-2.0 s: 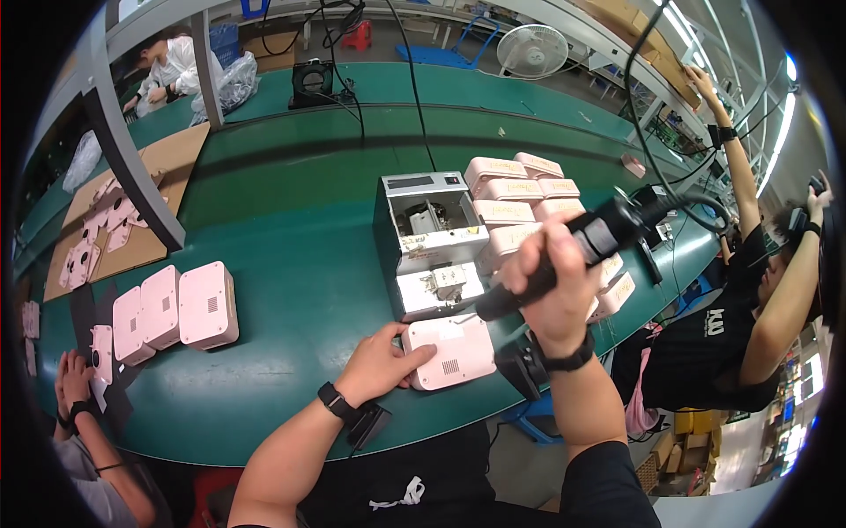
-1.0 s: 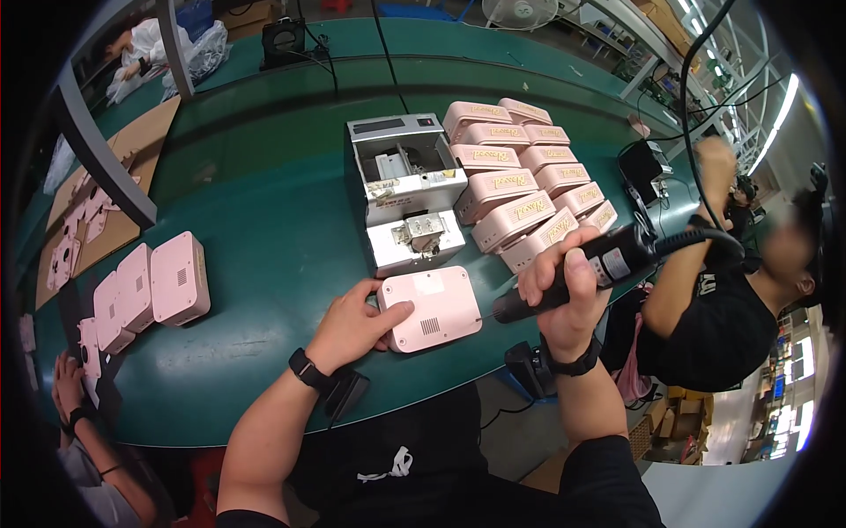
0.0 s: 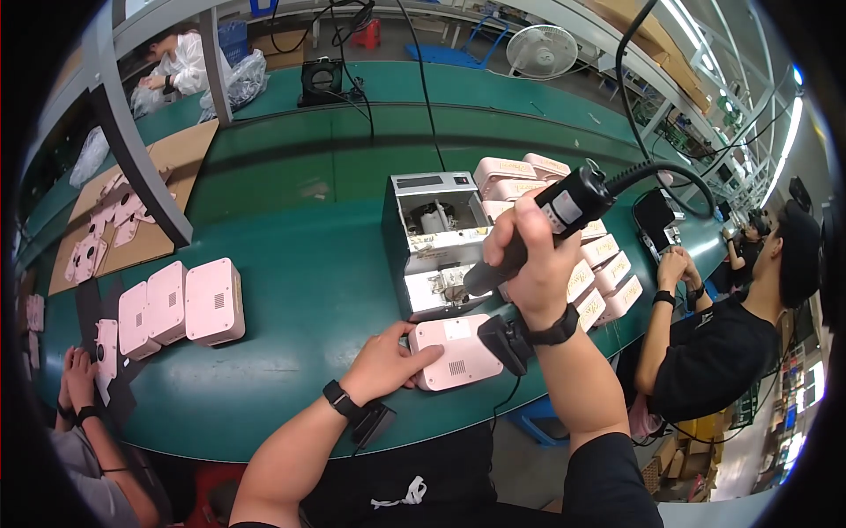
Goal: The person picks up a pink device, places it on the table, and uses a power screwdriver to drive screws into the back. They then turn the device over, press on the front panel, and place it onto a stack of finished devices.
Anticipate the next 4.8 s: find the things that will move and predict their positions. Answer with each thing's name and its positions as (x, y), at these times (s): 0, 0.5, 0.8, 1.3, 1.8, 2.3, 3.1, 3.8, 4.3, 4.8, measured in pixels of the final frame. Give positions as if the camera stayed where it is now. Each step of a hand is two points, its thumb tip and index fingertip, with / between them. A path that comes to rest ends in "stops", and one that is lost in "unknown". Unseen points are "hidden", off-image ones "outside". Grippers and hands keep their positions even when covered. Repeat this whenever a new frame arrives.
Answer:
black electric screwdriver: (539, 230) (544, 336) (521, 355) (503, 372) (505, 376) (551, 385) (620, 394) (592, 404) (467, 393) (446, 381)
pink box-shaped device: (455, 351) (450, 348) (446, 351) (445, 350) (445, 350) (447, 350) (451, 367) (390, 410) (382, 391) (391, 406)
left hand: (440, 350)/(417, 338) (443, 346)/(417, 335) (444, 348)/(417, 337) (444, 347)/(416, 336) (444, 346)/(417, 335) (445, 346)/(418, 335) (430, 376)/(414, 341) (344, 370)/(354, 392) (327, 372)/(334, 371) (382, 444)/(379, 380)
right hand: (526, 205)/(529, 199) (556, 332)/(534, 305) (517, 361)/(506, 324) (495, 385)/(496, 335) (490, 388)/(494, 340) unknown

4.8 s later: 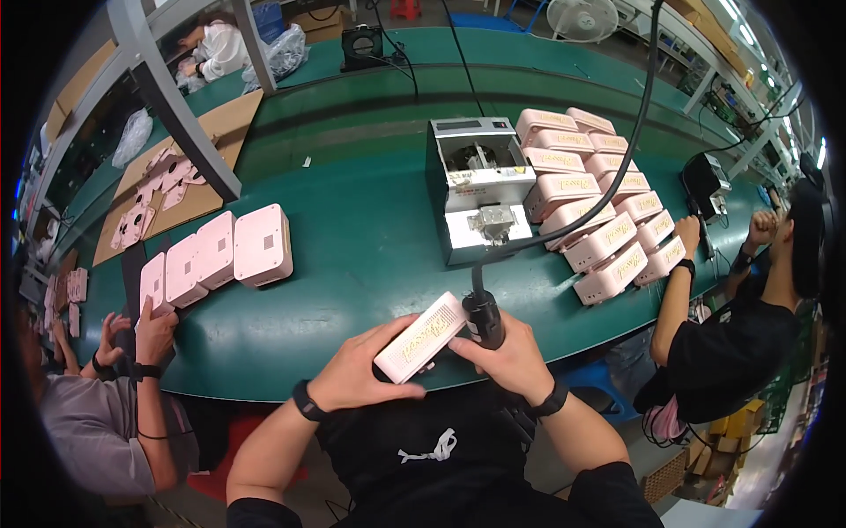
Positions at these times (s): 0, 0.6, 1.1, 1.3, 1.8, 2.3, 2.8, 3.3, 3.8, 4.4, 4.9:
black electric screwdriver: (484, 325) (531, 338) (573, 360) (579, 368) (623, 314) (626, 321) (620, 353) (600, 332) (615, 236) (564, 169) (563, 207)
pink box-shaped device: (422, 338) (381, 340) (476, 317) (514, 313) (548, 274) (561, 262) (526, 265) stops
pink box-shaped device: (263, 246) (263, 246) (263, 246) (263, 246) (263, 246) (263, 246) (403, 221) (400, 290) (441, 302) (457, 308) hidden
left hand: (414, 387)/(416, 319) (333, 328)/(375, 320) (460, 354)/(459, 302) (487, 344)/(495, 296) (525, 302)/(521, 258) (532, 287)/(538, 244) (461, 274)/(447, 222) (431, 345)/(417, 299) (430, 354)/(435, 281) (432, 353)/(443, 284) unknown
right hand: (457, 341)/(468, 319) (505, 341)/(505, 321) (547, 362)/(549, 347) (557, 364)/(561, 352) (604, 308)/(611, 304) (611, 306)/(615, 300) (609, 336)/(614, 331) (581, 323)/(588, 303) (619, 207)/(612, 194) (555, 128)/(553, 138) (544, 182)/(545, 186)

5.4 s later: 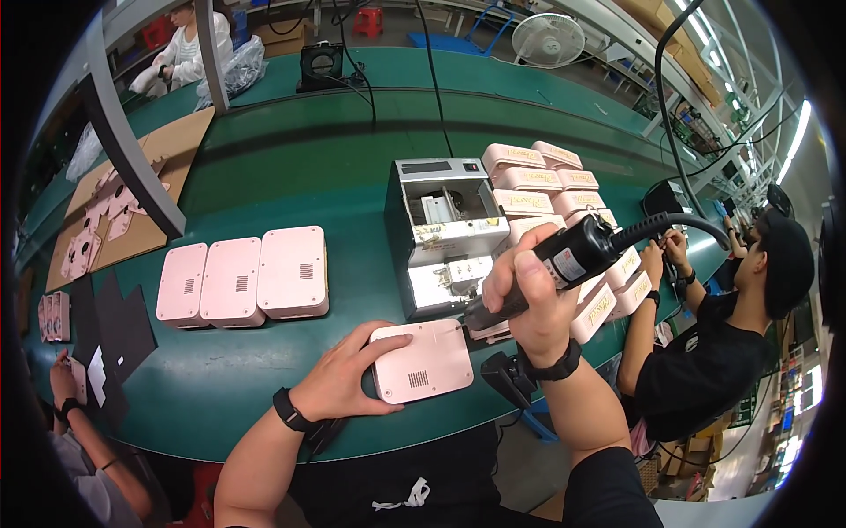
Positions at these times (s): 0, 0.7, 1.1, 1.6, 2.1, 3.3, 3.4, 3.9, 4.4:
black electric screwdriver: (542, 275) (558, 257) (519, 266) (501, 267) (563, 252) (452, 274) (446, 279) (465, 265) (557, 228)
right hand: (522, 256)/(522, 248) (552, 219)/(542, 212) (502, 245)/(497, 233) (472, 253)/(473, 242) (557, 222)/(545, 212) (403, 274)/(417, 245) (395, 276)/(412, 248) (441, 252)/(442, 228) (544, 196)/(543, 189)

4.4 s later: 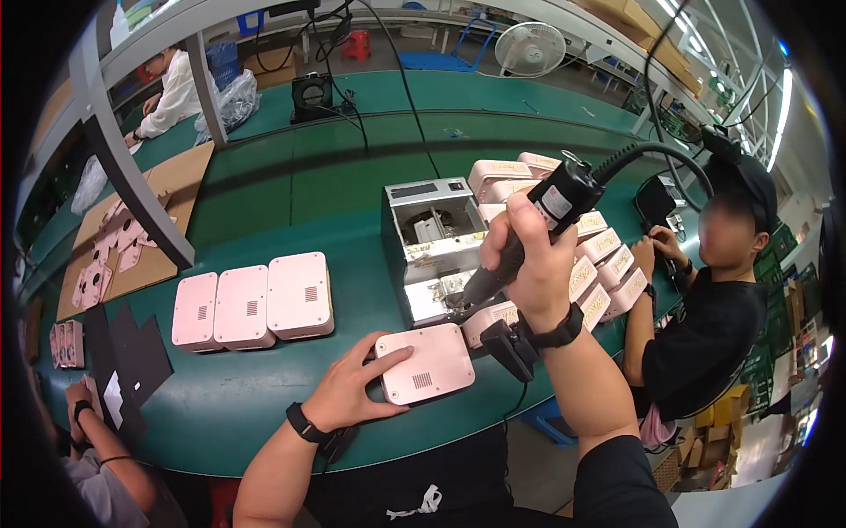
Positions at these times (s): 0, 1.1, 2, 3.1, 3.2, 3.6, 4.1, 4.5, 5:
black electric screwdriver: (531, 232) (550, 338) (538, 314) (521, 349) (544, 307) (539, 247) (452, 379) (418, 384) (419, 388)
right hand: (516, 204)/(516, 197) (534, 341)/(529, 312) (552, 292)/(525, 278) (527, 350)/(511, 312) (557, 289)/(537, 267) (542, 211)/(525, 209) (444, 400)/(447, 334) (398, 406)/(417, 341) (408, 403)/(419, 338)

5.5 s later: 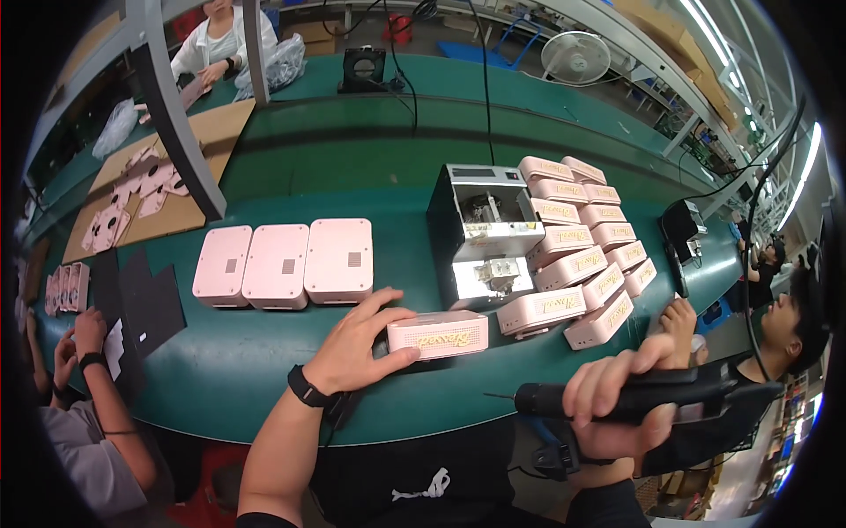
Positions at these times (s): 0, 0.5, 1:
black electric screwdriver: (621, 397) (571, 416) (568, 436)
pink box-shaped device: (438, 335) (428, 319) (490, 369)
left hand: (412, 358)/(412, 313) (408, 351)/(402, 304) (463, 393)/(466, 352)
right hand: (670, 415)/(644, 355) (559, 424)/(566, 391) (542, 447)/(556, 416)

